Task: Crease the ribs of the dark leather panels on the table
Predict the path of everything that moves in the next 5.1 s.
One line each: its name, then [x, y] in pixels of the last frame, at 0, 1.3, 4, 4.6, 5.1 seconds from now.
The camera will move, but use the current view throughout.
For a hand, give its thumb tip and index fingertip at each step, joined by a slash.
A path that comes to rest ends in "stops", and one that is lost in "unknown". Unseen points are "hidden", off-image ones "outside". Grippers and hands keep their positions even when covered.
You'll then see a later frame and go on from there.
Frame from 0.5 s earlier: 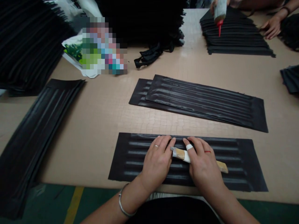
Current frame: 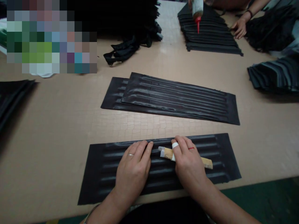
dark ribbed leather panel: [161, 168] [167, 168] [160, 126] [192, 165] [190, 163]
wooden-handled creasing tool with white tape: [185, 157] [130, 162] hidden [208, 167] [190, 161]
left hand: [146, 155]/[152, 143] [99, 165]/[107, 156] [124, 134]/[124, 147] [172, 182]/[178, 178] [165, 157]/[168, 144]
right hand: [177, 152]/[170, 143] [114, 158]/[114, 156] unknown

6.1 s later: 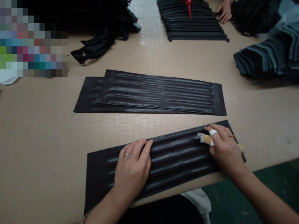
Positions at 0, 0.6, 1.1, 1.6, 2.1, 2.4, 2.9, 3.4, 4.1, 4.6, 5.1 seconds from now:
dark ribbed leather panel: [167, 163] [168, 161] [178, 157] [174, 162] [167, 164] [159, 167] [160, 167] [171, 164] [156, 169] [166, 164] [143, 164]
wooden-handled creasing tool with white tape: [221, 143] [222, 141] [215, 144] [211, 144] [149, 162] [158, 156] [213, 141] [174, 153] [165, 151] [241, 141] [188, 151]
left hand: [146, 153]/[151, 141] [170, 149]/[175, 136] [175, 149]/[177, 137] [112, 167]/[118, 152] [117, 165]/[123, 152] [115, 164]/[120, 151] [113, 163]/[117, 151] [108, 166]/[114, 153] [108, 172]/[117, 159] [127, 203]/[123, 172] [71, 162]/[74, 144]
right hand: [214, 141]/[205, 129] [215, 139]/[206, 128] [204, 142]/[196, 132] [204, 143]/[198, 130] [139, 157]/[132, 151] [146, 151]/[142, 145] [206, 139]/[197, 131] [167, 151]/[159, 142] [157, 148]/[153, 145] [232, 137]/[229, 128] [172, 153]/[179, 140]

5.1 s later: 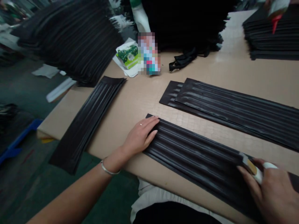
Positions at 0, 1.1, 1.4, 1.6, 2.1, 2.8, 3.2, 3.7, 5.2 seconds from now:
dark ribbed leather panel: [206, 162] [195, 155] [197, 155] [199, 157] [199, 162] [192, 152] [196, 155] [202, 162] [202, 165]
wooden-handled creasing tool with white tape: [262, 177] [217, 123] [291, 157] outside [284, 170] [218, 156] outside [269, 176] [251, 168]
left hand: [154, 133]/[158, 122] [156, 129]/[161, 120] [157, 129]/[161, 119] [157, 129]/[161, 120] [156, 129]/[160, 120] [155, 130]/[161, 120] [155, 130]/[162, 119] [155, 130]/[159, 118] [155, 127]/[159, 116]
right hand: [237, 169]/[245, 160] [184, 128]/[193, 129] [240, 153]/[244, 156] [271, 167]/[275, 170] unknown

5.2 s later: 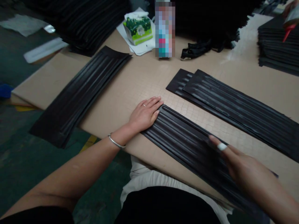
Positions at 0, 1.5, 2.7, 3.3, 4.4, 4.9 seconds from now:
dark ribbed leather panel: [199, 152] [197, 151] [190, 147] [204, 143] [199, 138] [202, 139]
wooden-handled creasing tool with white tape: [243, 157] [256, 170] hidden [278, 170] [209, 143] outside
right hand: [228, 158]/[213, 139] [227, 161]/[215, 145] unknown

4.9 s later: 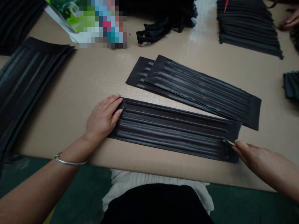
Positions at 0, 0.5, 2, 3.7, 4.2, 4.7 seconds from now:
dark ribbed leather panel: [174, 129] [173, 132] [173, 133] [169, 134] [176, 130] [170, 130]
wooden-handled creasing tool with white tape: [255, 156] [181, 127] hidden [152, 131] [232, 149] [271, 180]
left hand: [121, 112]/[124, 99] [121, 115]/[126, 104] [121, 115]/[126, 104] [122, 119]/[126, 105] [122, 119]/[125, 103] [121, 115]/[123, 102]
right hand: [236, 151]/[240, 155] [159, 127]/[165, 127] unknown

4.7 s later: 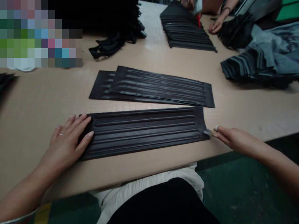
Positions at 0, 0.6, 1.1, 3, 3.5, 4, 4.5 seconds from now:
dark ribbed leather panel: [147, 131] [137, 146] [137, 144] [145, 140] [135, 146] [134, 146] [132, 151]
wooden-handled creasing tool with white tape: [231, 141] [200, 138] [200, 125] [217, 139] [192, 128] [207, 122] [219, 128]
left hand: [91, 132]/[90, 118] [152, 138]/[155, 124] [151, 139]/[155, 125] [154, 161]/[161, 160] [165, 137]/[165, 121] [163, 138]/[164, 122] [163, 143]/[166, 129]
right hand: [213, 133]/[217, 135] [193, 124]/[193, 128] [195, 116]/[196, 119] [210, 121]/[215, 128] [184, 117]/[185, 121] [200, 113]/[202, 116] [207, 119]/[207, 114]

